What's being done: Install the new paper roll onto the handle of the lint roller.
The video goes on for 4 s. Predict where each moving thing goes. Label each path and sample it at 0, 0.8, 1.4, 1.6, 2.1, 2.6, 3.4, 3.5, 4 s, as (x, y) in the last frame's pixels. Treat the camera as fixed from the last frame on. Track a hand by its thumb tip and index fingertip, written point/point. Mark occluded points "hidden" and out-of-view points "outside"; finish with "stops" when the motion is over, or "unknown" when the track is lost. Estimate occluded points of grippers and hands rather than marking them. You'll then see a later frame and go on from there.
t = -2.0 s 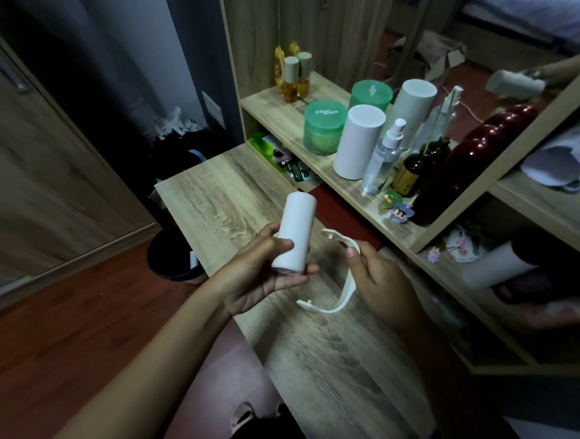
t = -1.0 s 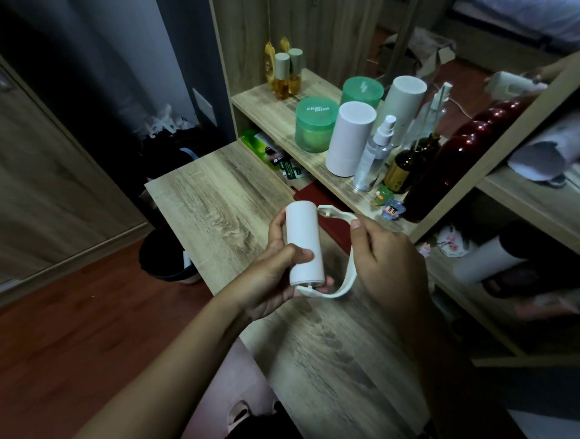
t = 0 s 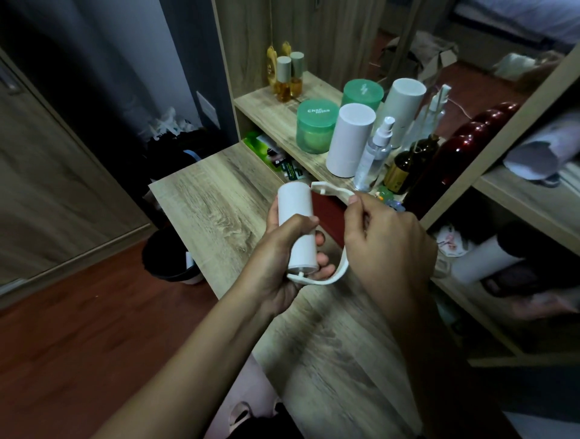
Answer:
white paper roll: (297, 226) (297, 231) (300, 232) (300, 226) (276, 229) (281, 232) (293, 221) stops
white lint roller handle: (345, 253) (343, 262) (335, 266) (334, 261) (311, 263) (309, 267) (320, 265) (317, 264) (313, 265)
left hand: (320, 223)/(306, 190) (327, 242)/(314, 177) (318, 261)/(318, 180) (317, 258)/(319, 175) (293, 219)/(302, 201) (305, 222)/(311, 213) (316, 214)/(325, 203) (315, 215)/(323, 200) (308, 216)/(323, 181)
right hand: (355, 196)/(349, 204) (350, 207)/(348, 227) (349, 210)/(346, 231) (346, 205)/(342, 226) (321, 252)/(310, 262) (321, 257)/(304, 254) (331, 263)/(315, 266) (331, 264)/(311, 261) (324, 273)/(335, 205)

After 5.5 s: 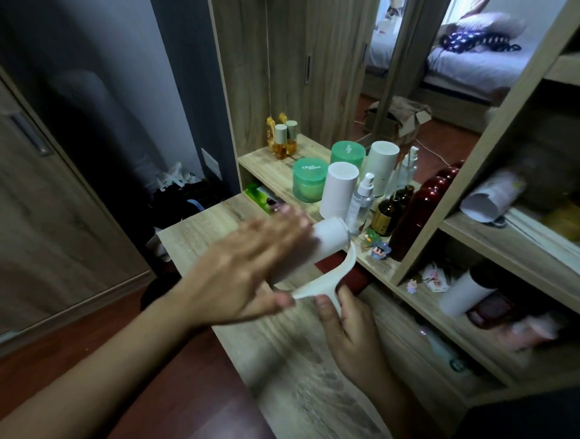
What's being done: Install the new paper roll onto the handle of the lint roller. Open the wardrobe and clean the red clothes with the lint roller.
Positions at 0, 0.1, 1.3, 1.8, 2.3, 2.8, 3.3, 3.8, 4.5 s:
white paper roll: (313, 246) (316, 238) outside outside (11, 62) outside outside outside outside
white lint roller handle: (325, 284) (329, 286) outside (8, 123) (27, 81) (2, 73) outside outside outside
wooden sliding wardrobe door: (50, 231) (50, 231) (50, 231) (50, 231) outside outside outside outside outside
left hand: (298, 279)/(294, 213) (308, 315)/(313, 243) outside outside (17, 138)/(12, 137) outside outside outside outside
right hand: (318, 296)/(318, 311) (318, 296)/(317, 310) outside outside/(13, 143) (18, 84)/(26, 98) outside/(4, 89) outside outside outside

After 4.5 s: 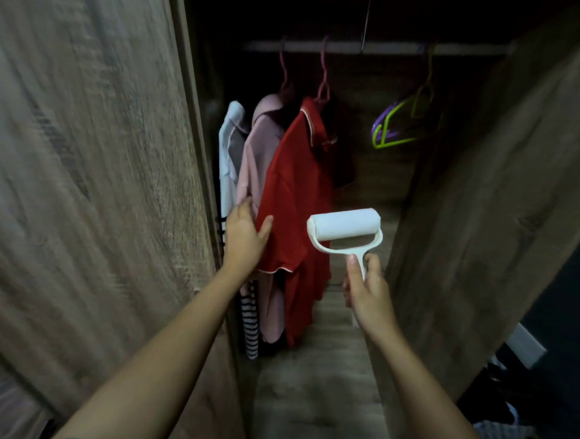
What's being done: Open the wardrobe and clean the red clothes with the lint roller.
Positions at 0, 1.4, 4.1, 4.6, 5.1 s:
white paper roll: (345, 224) (264, 260) hidden hidden (333, 224)
white lint roller handle: (358, 253) (274, 270) hidden hidden (350, 235)
red polo shirt with white trim: (297, 213) (289, 188) hidden hidden (313, 184)
left hand: (271, 221)/(252, 208) (208, 186)/(205, 215) unknown
right hand: (349, 258)/(350, 266) (275, 259)/(277, 262) unknown

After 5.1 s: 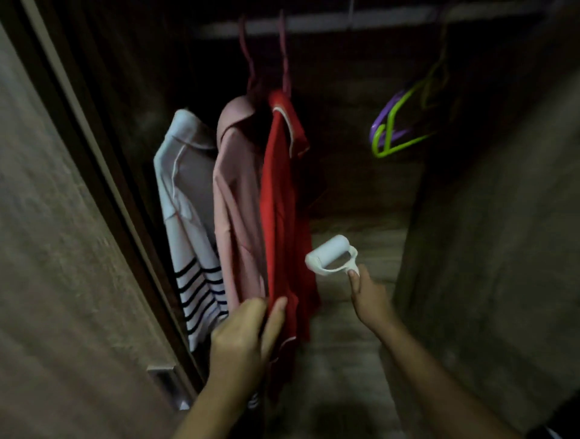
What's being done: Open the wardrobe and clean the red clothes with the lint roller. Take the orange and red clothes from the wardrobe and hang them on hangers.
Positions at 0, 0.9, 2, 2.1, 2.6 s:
white paper roll: (328, 252) outside hidden hidden hidden
white lint roller handle: (351, 265) outside hidden hidden hidden
red polo shirt with white trim: (285, 231) outside stops
left hand: (282, 302)/(269, 324) outside unknown

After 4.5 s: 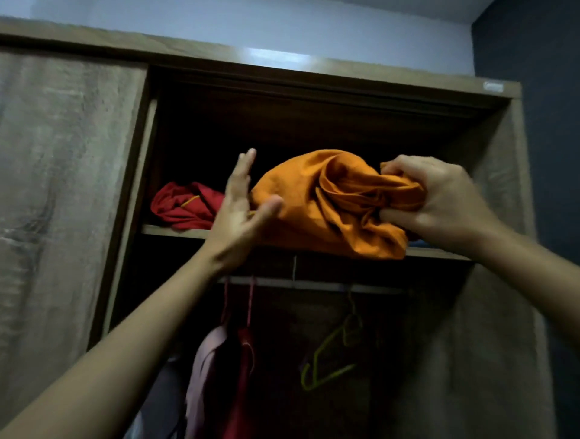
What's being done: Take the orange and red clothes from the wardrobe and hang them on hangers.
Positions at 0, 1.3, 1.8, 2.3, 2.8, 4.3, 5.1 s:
orange T-shirt: (331, 204) outside outside outside outside outside outside
left hand: (291, 211)/(264, 153) (456, 398)/(436, 343) outside outside outside (344, 424)/(338, 421) (304, 325)/(301, 322)
right hand: (376, 218)/(381, 187) outside (491, 408)/(463, 398) outside outside outside outside/(372, 427)

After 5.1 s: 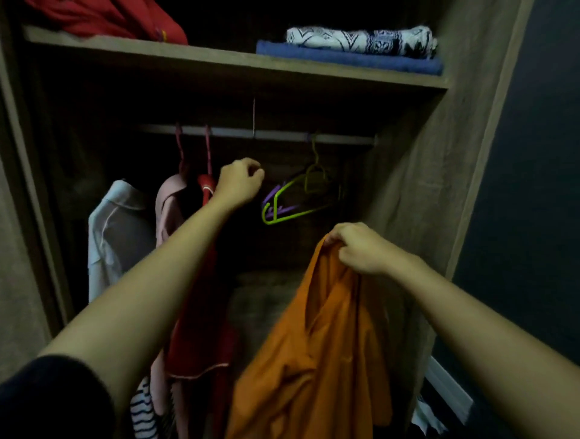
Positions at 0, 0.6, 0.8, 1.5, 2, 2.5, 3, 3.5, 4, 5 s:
orange T-shirt: (322, 353) (344, 316) (334, 314) (333, 356) (329, 332) (367, 379) (329, 408) (285, 408) (254, 366) (274, 261)
purple hanger: (276, 197) (288, 207) (276, 214) (217, 251) (268, 295) (260, 265) (330, 285) (300, 287) (280, 252) (270, 159)
left hand: (261, 167)/(259, 166) (299, 178)/(297, 179) (293, 167)/(288, 170) (180, 292)/(175, 280) (240, 311)/(233, 292) (301, 375)/(284, 361) (205, 375)/(186, 386) (237, 325)/(240, 301) (249, 287)/(238, 247) (220, 211)/(215, 175)
right hand: (345, 249)/(320, 243) (363, 237)/(339, 219) (366, 242)/(344, 220) (340, 255)/(324, 240) (314, 259)/(295, 235) (294, 227)/(318, 231) (364, 273)/(370, 280) (331, 279)/(343, 283) (253, 258)/(265, 257) (266, 173)/(262, 174)

